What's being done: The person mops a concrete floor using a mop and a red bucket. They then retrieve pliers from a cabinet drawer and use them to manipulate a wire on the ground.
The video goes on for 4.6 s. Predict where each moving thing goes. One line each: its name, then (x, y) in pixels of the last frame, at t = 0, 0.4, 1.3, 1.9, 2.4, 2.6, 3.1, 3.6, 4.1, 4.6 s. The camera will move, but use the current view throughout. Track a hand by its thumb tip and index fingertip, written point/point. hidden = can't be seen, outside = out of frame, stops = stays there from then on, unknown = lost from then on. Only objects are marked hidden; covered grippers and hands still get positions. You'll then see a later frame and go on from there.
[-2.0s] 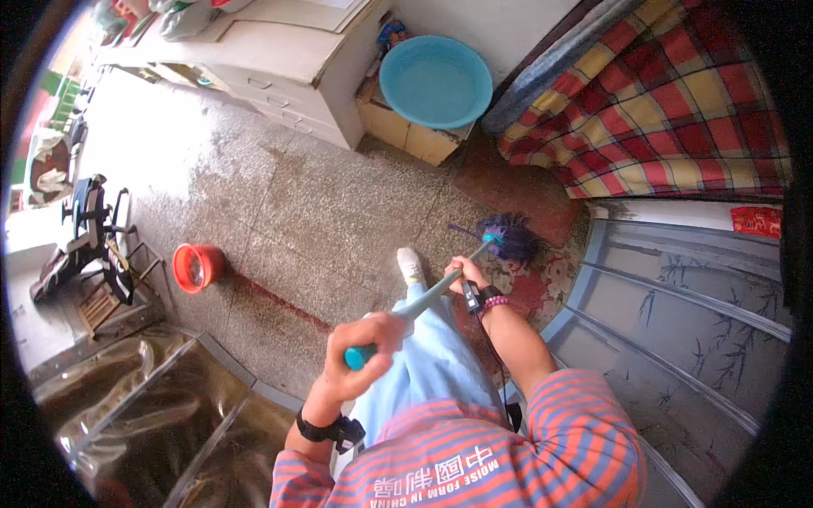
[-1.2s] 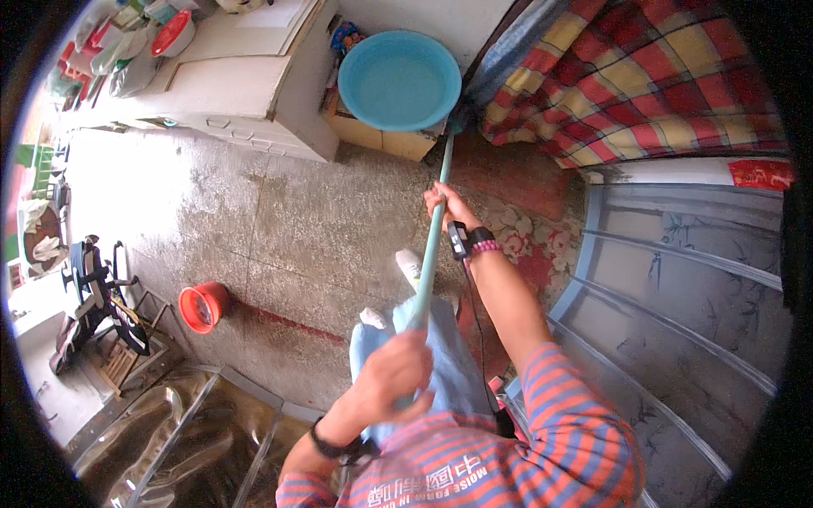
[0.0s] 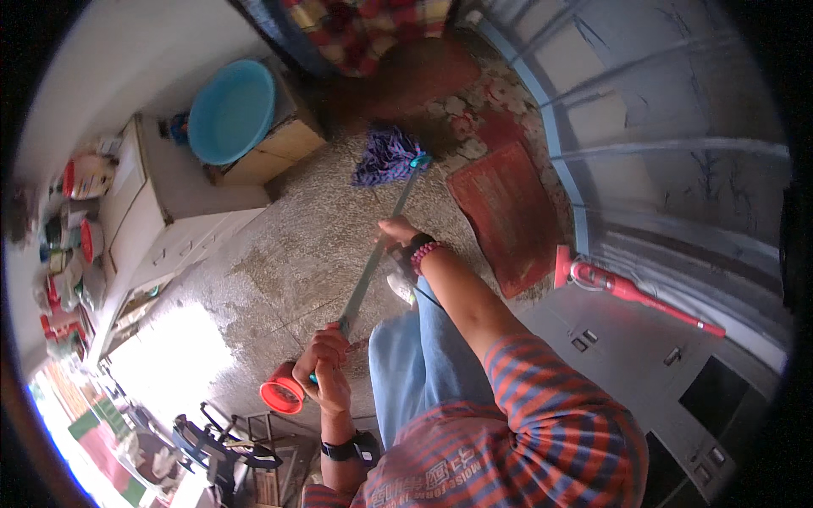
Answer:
mop with teal handle and purple head: (394, 216) (420, 235) (484, 355) (493, 389) (471, 429) (504, 444) (628, 412) (606, 351) (526, 383) (504, 456)
left hand: (322, 357)/(335, 365) (357, 354)/(360, 363) (490, 394)/(473, 399) (529, 429)/(525, 428) (546, 441)/(536, 442) (579, 466)/(570, 467) (696, 416)/(692, 410) (650, 370)/(652, 373) (588, 397)/(588, 401) (589, 479)/(588, 466)
right hand: (369, 222)/(370, 228) (381, 233)/(378, 242) (459, 327)/(453, 325) (468, 350)/(459, 351) (440, 392)/(437, 394) (467, 411)/(464, 410) (593, 376)/(595, 375) (579, 310)/(576, 305) (502, 347)/(500, 335) (490, 405)/(491, 401)

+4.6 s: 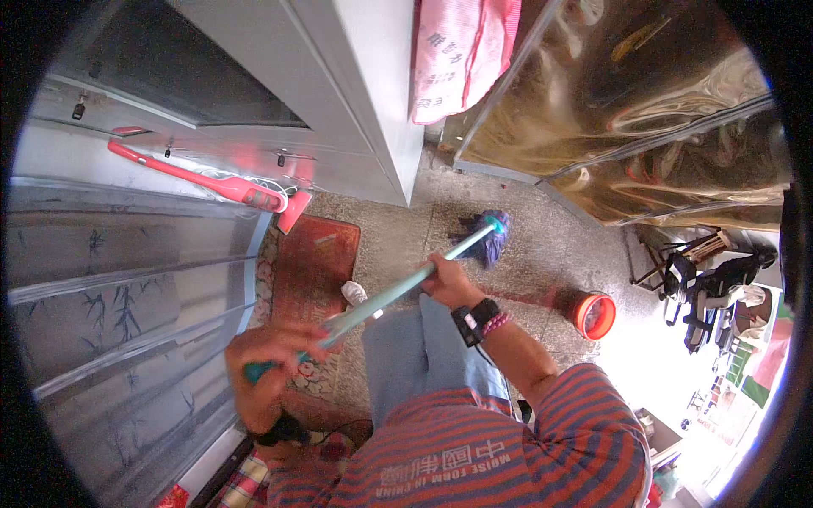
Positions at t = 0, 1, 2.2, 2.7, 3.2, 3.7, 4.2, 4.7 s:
mop with teal handle and purple head: (438, 262) (407, 256) (574, 262) (629, 297) (588, 285) (460, 324) (427, 387) (425, 440)
left hand: (282, 387)/(284, 381) (432, 368)/(427, 368) (556, 333)/(546, 323) (613, 314)/(611, 311) (555, 349)/(552, 339) (464, 426)/(453, 419) (480, 466)/(472, 463) (502, 495)/(494, 492)
right hand: (419, 257)/(413, 264) (423, 289)/(426, 284) (541, 264)/(535, 268) (611, 295)/(610, 298) (563, 283)/(565, 288) (455, 313)/(451, 308) (435, 372)/(439, 375) (440, 431)/(448, 432)

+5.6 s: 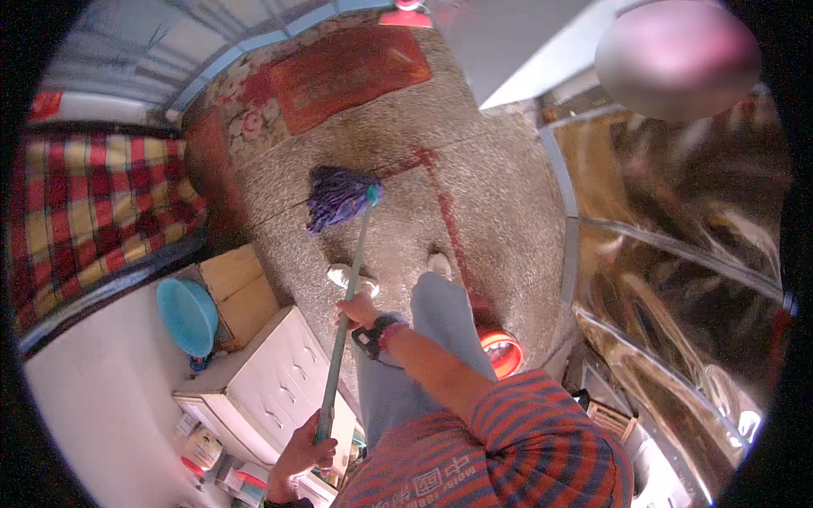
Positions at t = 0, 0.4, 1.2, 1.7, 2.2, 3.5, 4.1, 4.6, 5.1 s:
mop with teal handle and purple head: (352, 284) (478, 240) (324, 349) (329, 388) (412, 373) (364, 417) (368, 449) (401, 475) (448, 492)
left hand: (335, 444)/(330, 413) (424, 357)/(426, 324) (323, 458)/(312, 440) (359, 501)/(349, 485) (391, 487)/(388, 465) (382, 493)/(369, 482) (411, 507)/(403, 500) outside outside
right hand: (333, 306)/(338, 310) (455, 248)/(455, 252) (340, 355)/(341, 352) (343, 400)/(346, 398) (397, 373)/(400, 376) (371, 393)/(374, 395) (383, 430)/(387, 431) (417, 460)/(418, 458) (473, 482)/(472, 481)

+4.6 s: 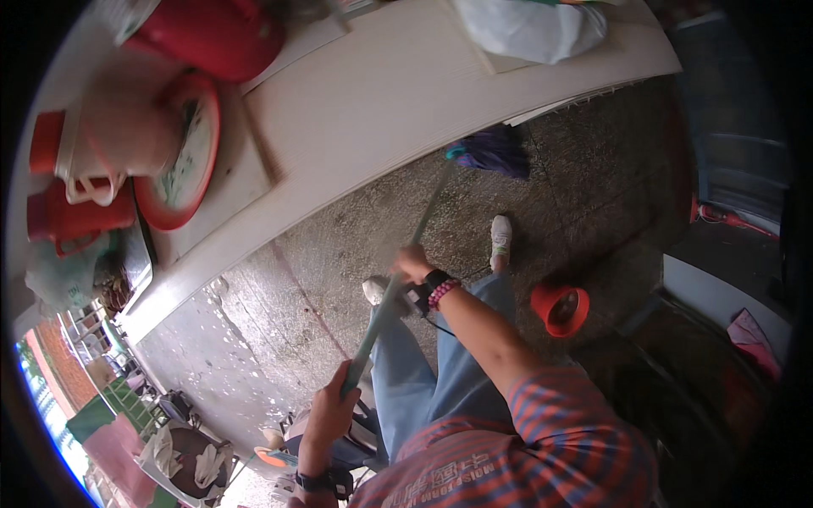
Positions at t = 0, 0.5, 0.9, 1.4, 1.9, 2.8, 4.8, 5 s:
mop with teal handle and purple head: (417, 237) (304, 340) (253, 390) (411, 278) (611, 218) (349, 375) (647, 270) (617, 290)
left hand: (363, 388)/(357, 361) (298, 485)/(292, 471) outside/(258, 507) (349, 441)/(342, 410) (564, 286)/(578, 259) (294, 486)/(310, 486) (702, 310)/(685, 298) (693, 319)/(683, 317)
right hand: (402, 260)/(404, 260) (311, 370)/(314, 368) (247, 403)/(251, 406) (375, 289)/(374, 295) (591, 212)/(590, 216) (353, 345)/(349, 358) (607, 233)/(606, 237) (575, 241)/(572, 242)

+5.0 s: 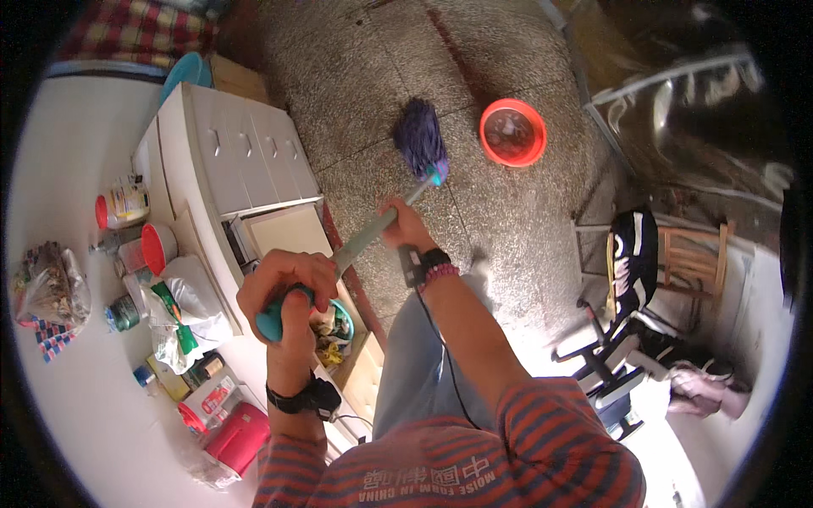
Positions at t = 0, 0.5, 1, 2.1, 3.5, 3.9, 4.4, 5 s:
mop with teal handle and purple head: (398, 208) (487, 354) (528, 399) (305, 56) (237, 67) (245, 42) outside outside
left hand: (295, 286)/(309, 283) (501, 346)/(499, 351) (560, 406)/(554, 408) (246, 122)/(249, 100) (147, 114)/(145, 119) (141, 75)/(141, 76) outside outside
right hand: (385, 199)/(385, 205) (484, 336)/(477, 341) (526, 381)/(522, 380) (316, 88)/(319, 91) (221, 91)/(236, 96) (214, 63)/(227, 69) outside outside

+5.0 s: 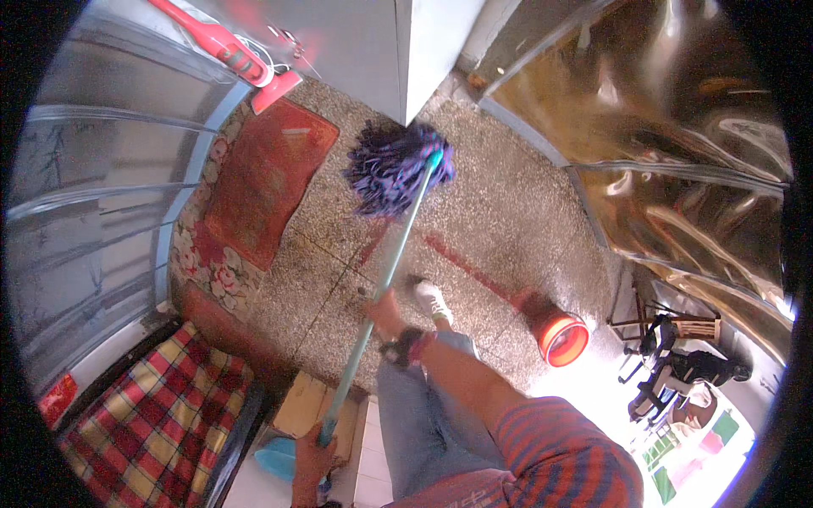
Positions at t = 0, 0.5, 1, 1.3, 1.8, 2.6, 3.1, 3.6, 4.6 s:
mop with teal handle and purple head: (386, 279) (421, 228) (473, 258) (568, 287) (617, 327) (475, 347) (550, 369) (466, 407) (416, 399)
left hand: (338, 438)/(325, 424) (360, 398)/(350, 385) (331, 393)/(317, 386) (509, 371)/(500, 362) (585, 368)/(583, 358) (380, 484)/(368, 470) (482, 469)/(474, 458) outside outside
right hand: (365, 296)/(379, 290) (397, 238)/(406, 245) (428, 255)/(435, 260) (537, 278)/(538, 284) (592, 313)/(587, 316) (432, 340)/(429, 342) (514, 361)/(510, 366) (427, 402)/(428, 406) (509, 344)/(511, 339)

